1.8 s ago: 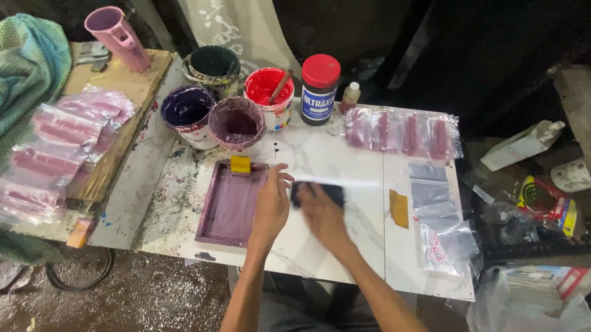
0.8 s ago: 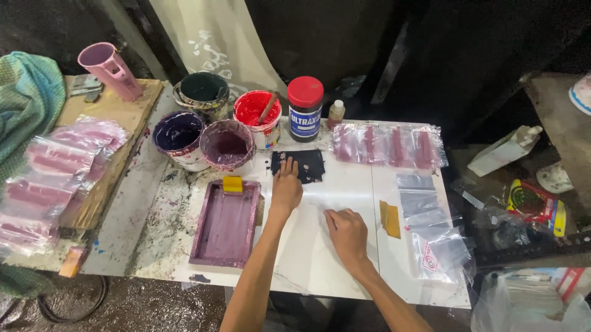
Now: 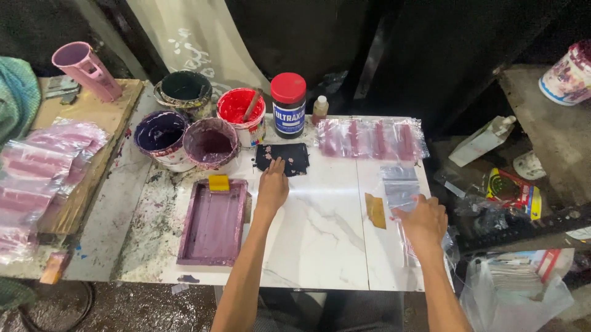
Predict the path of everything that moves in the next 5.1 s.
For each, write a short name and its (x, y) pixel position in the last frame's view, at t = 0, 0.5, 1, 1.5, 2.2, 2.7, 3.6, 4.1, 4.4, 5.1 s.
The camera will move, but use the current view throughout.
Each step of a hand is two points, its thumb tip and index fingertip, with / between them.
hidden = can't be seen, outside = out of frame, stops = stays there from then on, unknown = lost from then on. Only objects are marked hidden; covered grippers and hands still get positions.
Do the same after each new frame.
clear plastic sheet: (407, 211) (398, 199) (331, 210) (328, 212) (324, 213) (313, 210) stops
left hand: (283, 175)/(283, 161) (296, 173)/(299, 159) (315, 176)/(315, 187) (307, 207)/(294, 181) (280, 196)/(274, 179) (267, 203)/(256, 193) (256, 205)/(248, 190) (251, 194)/(248, 185) (279, 215)/(282, 210) (255, 207)/(268, 203)
right hand: (398, 208)/(414, 201) (401, 195)/(400, 191) (325, 234)/(321, 227) (314, 228)/(313, 216) (340, 218)/(340, 216) (355, 209)/(358, 192) (356, 213)/(366, 199) (359, 213)/(365, 202) (359, 212)/(367, 203) (364, 210)/(368, 206)

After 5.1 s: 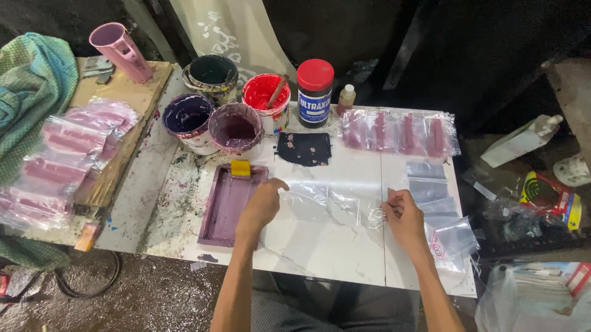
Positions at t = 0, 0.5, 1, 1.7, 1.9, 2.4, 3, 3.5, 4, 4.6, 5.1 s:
left hand: (275, 194)/(288, 191) (274, 202)/(282, 197) (274, 202)/(280, 195) (305, 232)/(317, 198) (293, 224)/(310, 199) (273, 213)/(282, 209) (270, 214)/(278, 213) (269, 215)/(275, 213) (266, 189)/(280, 175) (283, 193)/(298, 183) (296, 213)/(305, 199)
right hand: (385, 206)/(391, 202) (389, 201)/(390, 195) (387, 205)/(388, 200) (384, 198)/(385, 193) (388, 197)/(388, 192) (383, 208)/(379, 202) (383, 211)/(378, 204) (381, 214)/(379, 205) (375, 200)/(375, 193) (383, 201)/(382, 188) (380, 206)/(384, 189)

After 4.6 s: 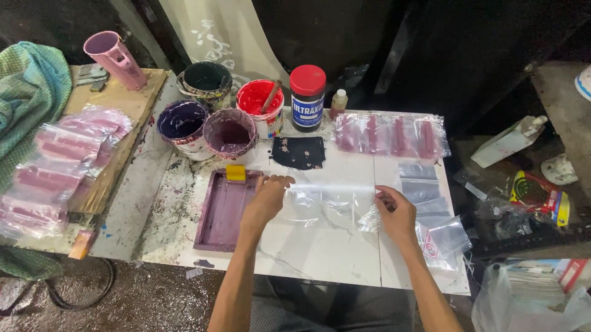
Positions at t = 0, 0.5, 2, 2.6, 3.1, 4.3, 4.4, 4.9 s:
left hand: (279, 196)/(293, 186) (292, 216)/(300, 202) (298, 218)/(277, 199) (313, 217)/(294, 197) (367, 228)/(354, 206) (387, 233)/(381, 210) (383, 225)/(366, 200) (391, 245)/(388, 218)
right hand: (377, 202)/(375, 189) (374, 207)/(377, 190) (377, 207)/(380, 193) (371, 204)/(368, 192) (380, 200)/(377, 192) (398, 194)/(392, 183) stops

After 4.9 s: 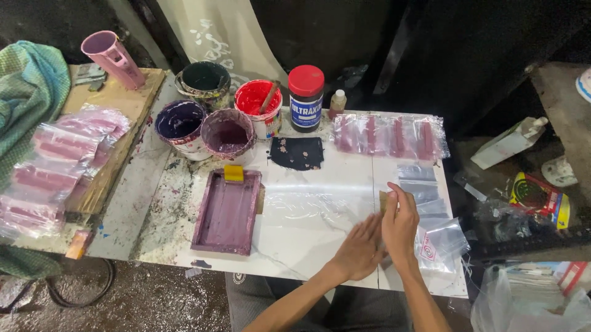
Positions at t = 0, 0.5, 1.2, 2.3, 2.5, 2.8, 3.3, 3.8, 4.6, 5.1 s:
left hand: (388, 247)/(385, 219) (374, 260)/(370, 235) (373, 229)/(364, 207) (373, 221)/(366, 201) (381, 229)/(377, 205) (355, 209)/(346, 191) (293, 202)/(291, 179) (294, 199)/(297, 176) (291, 217)/(299, 184) (295, 218)/(312, 190)
right hand: (394, 196)/(388, 184) (386, 195)/(379, 186) (392, 194)/(379, 186) (383, 197)/(375, 188) (387, 196)/(378, 187) (379, 202)/(372, 191) (307, 249)/(302, 225) (303, 249)/(298, 224) (309, 250)/(301, 234) (321, 240)/(318, 219)

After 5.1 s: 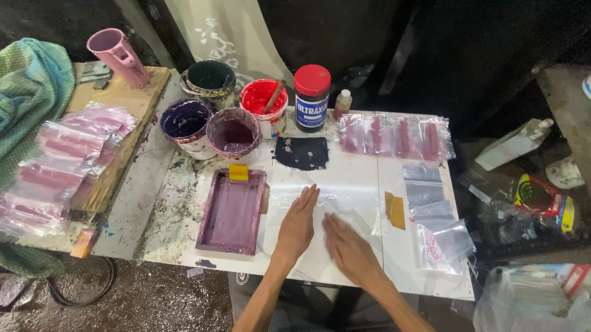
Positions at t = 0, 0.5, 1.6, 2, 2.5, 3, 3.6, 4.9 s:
left hand: (300, 218)/(317, 190) (299, 218)/(315, 189) (300, 219)/(318, 191) (303, 220)/(314, 194) (307, 223)/(318, 196) (314, 224)/(326, 199) (311, 230)/(330, 204) (325, 215)/(317, 192)
right hand: (327, 240)/(323, 220) (326, 247)/(319, 227) (326, 234)/(322, 213) (324, 221)/(318, 203) (346, 206)/(347, 188) (342, 224)/(336, 205) (356, 226)/(352, 204) (337, 224)/(336, 201)

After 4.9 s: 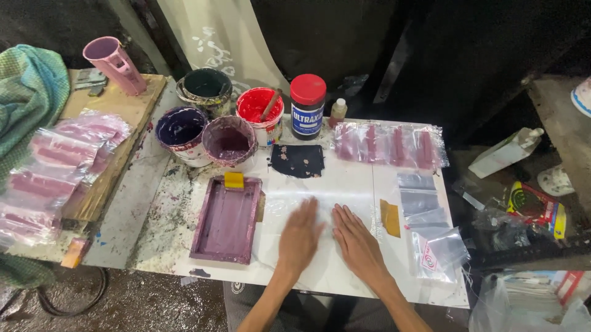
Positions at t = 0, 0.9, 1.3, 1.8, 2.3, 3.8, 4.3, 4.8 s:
left hand: (322, 223)/(314, 200) (310, 222)/(294, 200) (282, 224)/(288, 197) (271, 204)/(280, 184) (268, 203)/(277, 182) (270, 216)/(271, 195) (278, 222)/(284, 199) (272, 222)/(271, 200)
right hand: (334, 233)/(333, 209) (328, 233)/(330, 209) (295, 247)/(288, 227) (280, 261)/(272, 241) (271, 258)/(263, 238) (309, 237)/(306, 215) stops

